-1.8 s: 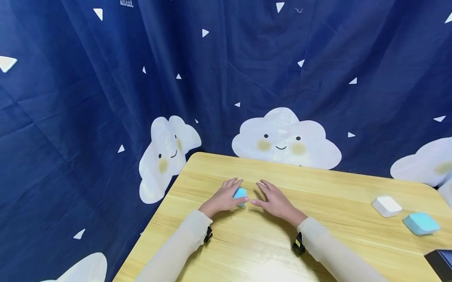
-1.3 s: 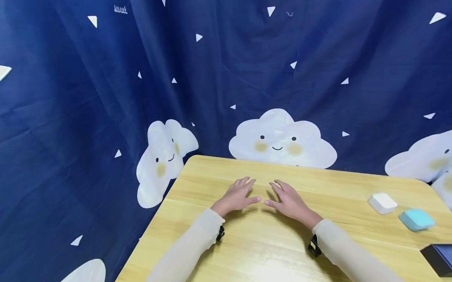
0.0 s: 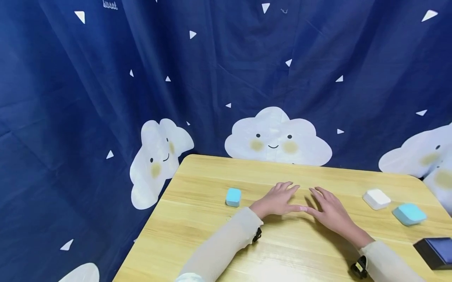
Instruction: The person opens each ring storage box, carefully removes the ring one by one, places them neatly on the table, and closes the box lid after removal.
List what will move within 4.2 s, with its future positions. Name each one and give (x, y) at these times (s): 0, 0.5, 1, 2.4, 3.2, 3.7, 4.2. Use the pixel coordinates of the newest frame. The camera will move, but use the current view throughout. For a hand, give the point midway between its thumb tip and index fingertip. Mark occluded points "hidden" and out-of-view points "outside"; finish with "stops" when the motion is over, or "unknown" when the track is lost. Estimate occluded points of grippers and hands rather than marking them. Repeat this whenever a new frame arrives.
left hand: (303, 197) (320, 204) (338, 210) (403, 236) (426, 240) (432, 255) (430, 252)
right hand: (308, 199) (328, 204) (355, 208) (432, 232) (444, 244) (446, 246) (438, 247)

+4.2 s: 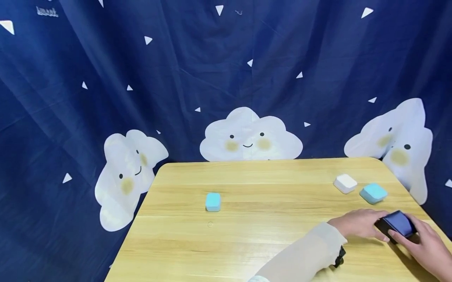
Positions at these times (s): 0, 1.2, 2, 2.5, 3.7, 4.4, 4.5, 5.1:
dark blue ring box: (396, 226) (376, 227) (352, 221) (336, 217) (300, 208) (280, 205) (277, 204) (263, 202)
left hand: (392, 227) (374, 225) (351, 220) (335, 216) (297, 208) (278, 205) (275, 205) (261, 203)
right hand: (398, 222) (374, 222) (352, 219) (335, 216) (304, 207) (287, 203) (284, 202) (269, 199)

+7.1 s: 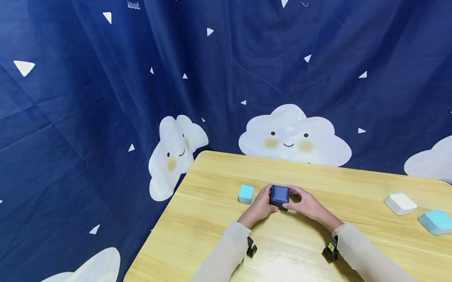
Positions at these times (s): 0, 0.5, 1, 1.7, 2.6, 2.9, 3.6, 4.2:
right hand: (285, 196) (284, 196) (285, 196) (286, 194) (286, 186) (286, 185) (288, 181) (296, 187)

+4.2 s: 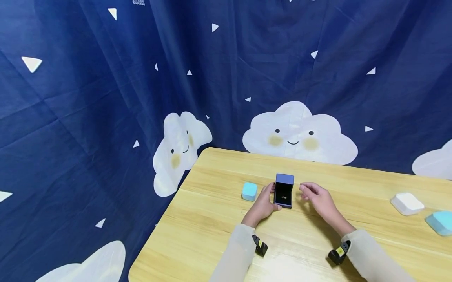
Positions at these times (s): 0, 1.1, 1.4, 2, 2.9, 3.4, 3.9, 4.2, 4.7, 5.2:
small metal ring: (284, 197) (284, 197) (284, 196) (285, 194) (286, 203) (284, 211) (281, 219) stops
right hand: (300, 186) (285, 198) (284, 198) (286, 196) (287, 204) (285, 213) (281, 219) (281, 221) (281, 221) (284, 216)

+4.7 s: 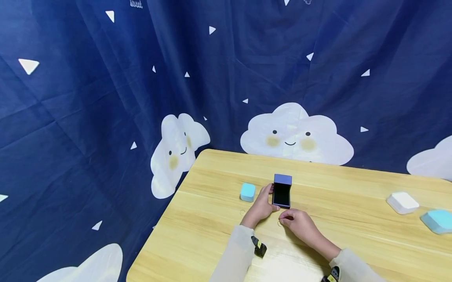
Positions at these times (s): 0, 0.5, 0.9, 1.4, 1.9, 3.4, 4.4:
right hand: (279, 221) (282, 216) (288, 202) (293, 183) (291, 180) (290, 185) (289, 194)

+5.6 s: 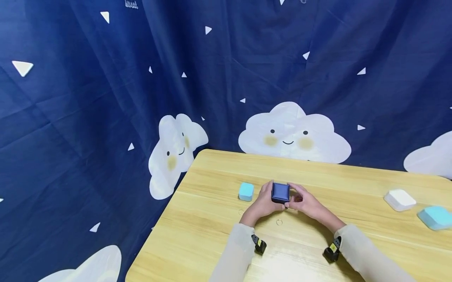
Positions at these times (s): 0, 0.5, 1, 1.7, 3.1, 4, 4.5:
left hand: (279, 194) (281, 189) (296, 184) (330, 186) (381, 201) (404, 215) (405, 217)
right hand: (287, 194) (290, 195) (305, 196) (337, 197) (430, 204) (448, 220) (446, 220)

